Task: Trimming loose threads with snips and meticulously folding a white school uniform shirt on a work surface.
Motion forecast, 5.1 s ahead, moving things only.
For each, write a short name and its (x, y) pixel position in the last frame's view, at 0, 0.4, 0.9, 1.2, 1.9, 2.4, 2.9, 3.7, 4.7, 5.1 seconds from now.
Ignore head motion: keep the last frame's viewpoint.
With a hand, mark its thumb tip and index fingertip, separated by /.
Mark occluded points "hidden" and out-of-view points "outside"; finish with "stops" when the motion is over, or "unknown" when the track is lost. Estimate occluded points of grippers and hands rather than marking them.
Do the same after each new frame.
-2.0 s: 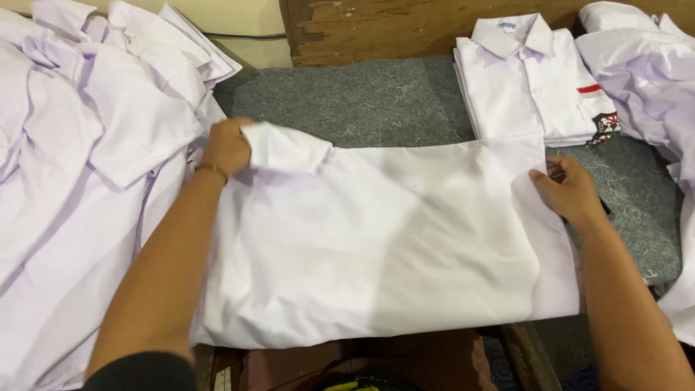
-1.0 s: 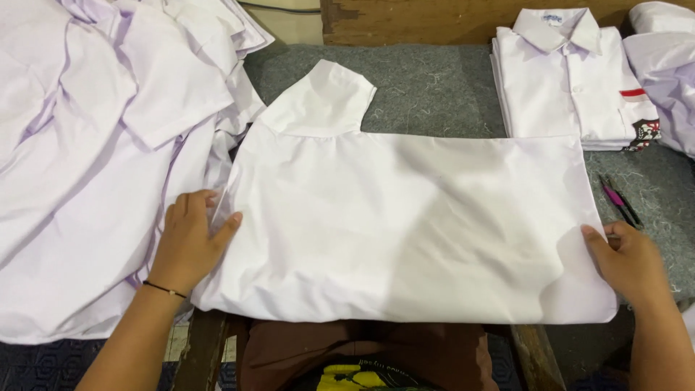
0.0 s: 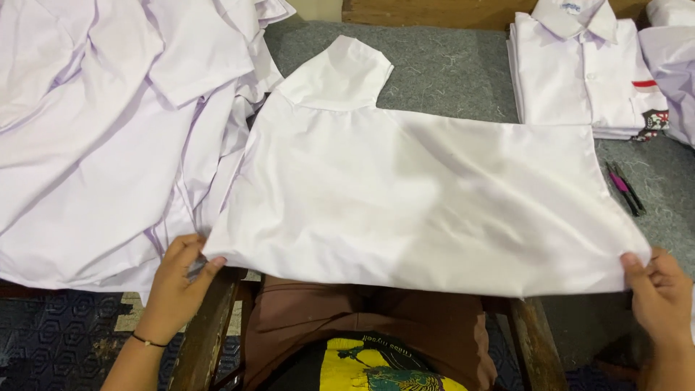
white short-sleeved uniform shirt: (418, 202) (408, 226) (402, 224) (397, 222) (400, 212) (402, 211) (397, 211) (391, 214) (401, 210) (402, 207)
left hand: (218, 259)/(220, 247) (202, 248)/(211, 246) (236, 233)/(216, 242) (334, 171)/(324, 167) (382, 129)/(377, 102) (415, 151)/(426, 119) (420, 146)/(415, 121) unknown
right hand: (628, 259)/(635, 278) (633, 243)/(625, 233) (601, 226)/(606, 239) (576, 164)/(598, 163) (594, 145)/(598, 149) (417, 169)/(417, 146) (581, 170)/(600, 153) (560, 147)/(566, 139) (567, 137)/(569, 146) (573, 179)/(582, 152)

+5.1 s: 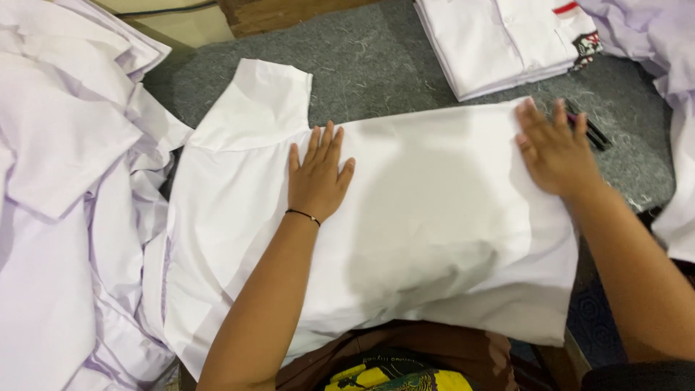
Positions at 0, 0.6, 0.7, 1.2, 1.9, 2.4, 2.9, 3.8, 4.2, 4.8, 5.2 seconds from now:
right hand: (519, 141)/(519, 109) (469, 186)/(466, 150) (512, 169)/(512, 138) (445, 219)/(446, 179) (457, 195)/(458, 160) (552, 130)/(567, 107) (499, 171)/(499, 136) (550, 122)/(561, 98) (512, 131)/(513, 107) (537, 108)/(523, 95) (533, 104)/(521, 97)

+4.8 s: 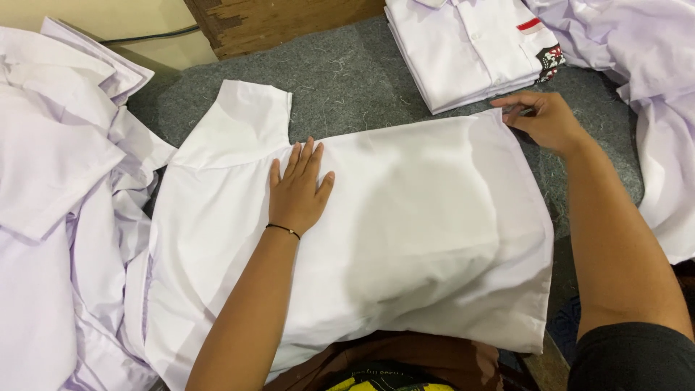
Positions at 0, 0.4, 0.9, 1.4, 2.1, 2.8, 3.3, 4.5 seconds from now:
white short-sleeved uniform shirt: (339, 241) (339, 242) (340, 241) (336, 245) (337, 247) (311, 225) (322, 224) (299, 229)
left hand: (329, 174)/(320, 146) (329, 174)/(321, 146) (329, 174)/(322, 145) (328, 174)/(318, 146) (315, 184)/(309, 153) (191, 159)/(184, 137) (187, 162)/(177, 134) (171, 163)/(144, 133)
right hand: (505, 118)/(492, 106) (502, 114)/(490, 108) (511, 108)/(496, 103) (473, 134)/(452, 117) (443, 144)/(446, 128) (201, 168)/(186, 153) (252, 87)/(243, 64) (186, 174)/(168, 157)

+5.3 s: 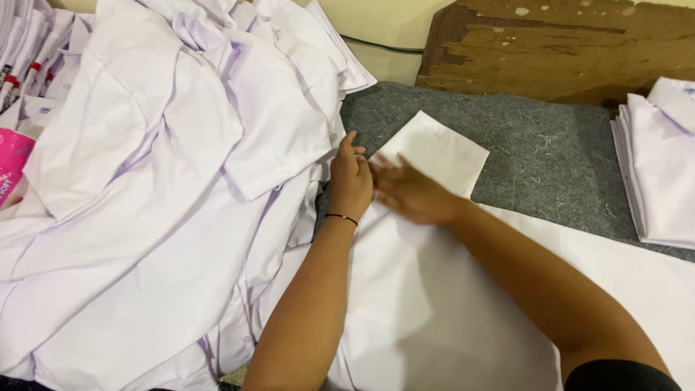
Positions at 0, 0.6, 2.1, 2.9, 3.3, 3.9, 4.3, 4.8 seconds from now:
white short-sleeved uniform shirt: (464, 301) (467, 302) (469, 295) (482, 303) (496, 304) stops
left hand: (358, 157)/(353, 134) (370, 173)/(369, 152) (357, 170)/(362, 141) (364, 175)/(376, 144) (481, 194)/(483, 161) (411, 132)/(410, 104) (449, 185)/(460, 164) (406, 156)/(413, 130)
right hand: (371, 187)/(361, 160) (423, 133)/(425, 109) (440, 150)/(433, 126) (477, 169)/(480, 143) (468, 192)/(476, 153) (463, 207)/(484, 153) (461, 212)/(483, 151) (461, 212)/(484, 151)

